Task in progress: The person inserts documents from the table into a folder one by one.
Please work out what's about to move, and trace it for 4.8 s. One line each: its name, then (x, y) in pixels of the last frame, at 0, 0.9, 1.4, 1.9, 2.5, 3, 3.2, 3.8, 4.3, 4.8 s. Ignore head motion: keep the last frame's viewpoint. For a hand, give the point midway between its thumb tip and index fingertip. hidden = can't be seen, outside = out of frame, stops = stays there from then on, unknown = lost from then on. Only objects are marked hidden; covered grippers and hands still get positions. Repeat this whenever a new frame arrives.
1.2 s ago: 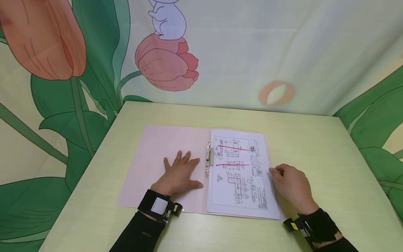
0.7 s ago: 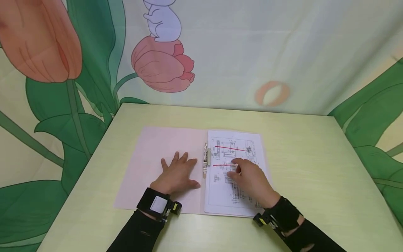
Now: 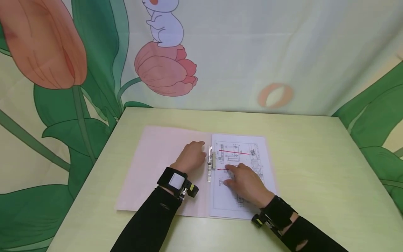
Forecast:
left hand: (204, 148) (211, 144) (208, 152) (210, 164) (209, 167) (209, 144) (210, 146) (211, 159) (212, 164) (211, 167)

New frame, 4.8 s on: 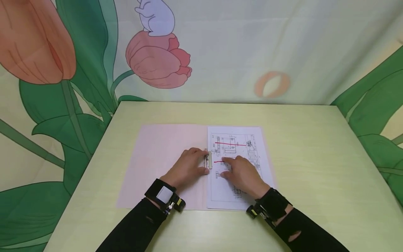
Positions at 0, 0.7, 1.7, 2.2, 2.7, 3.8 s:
pink folder with metal clip: (199, 167) (200, 166) (198, 166) (202, 167) (230, 158) (226, 163)
left hand: (208, 160) (142, 152) (129, 147) (154, 143) (215, 166) (221, 187)
right hand: (220, 166) (221, 166) (268, 163) (267, 163) (262, 157) (230, 189)

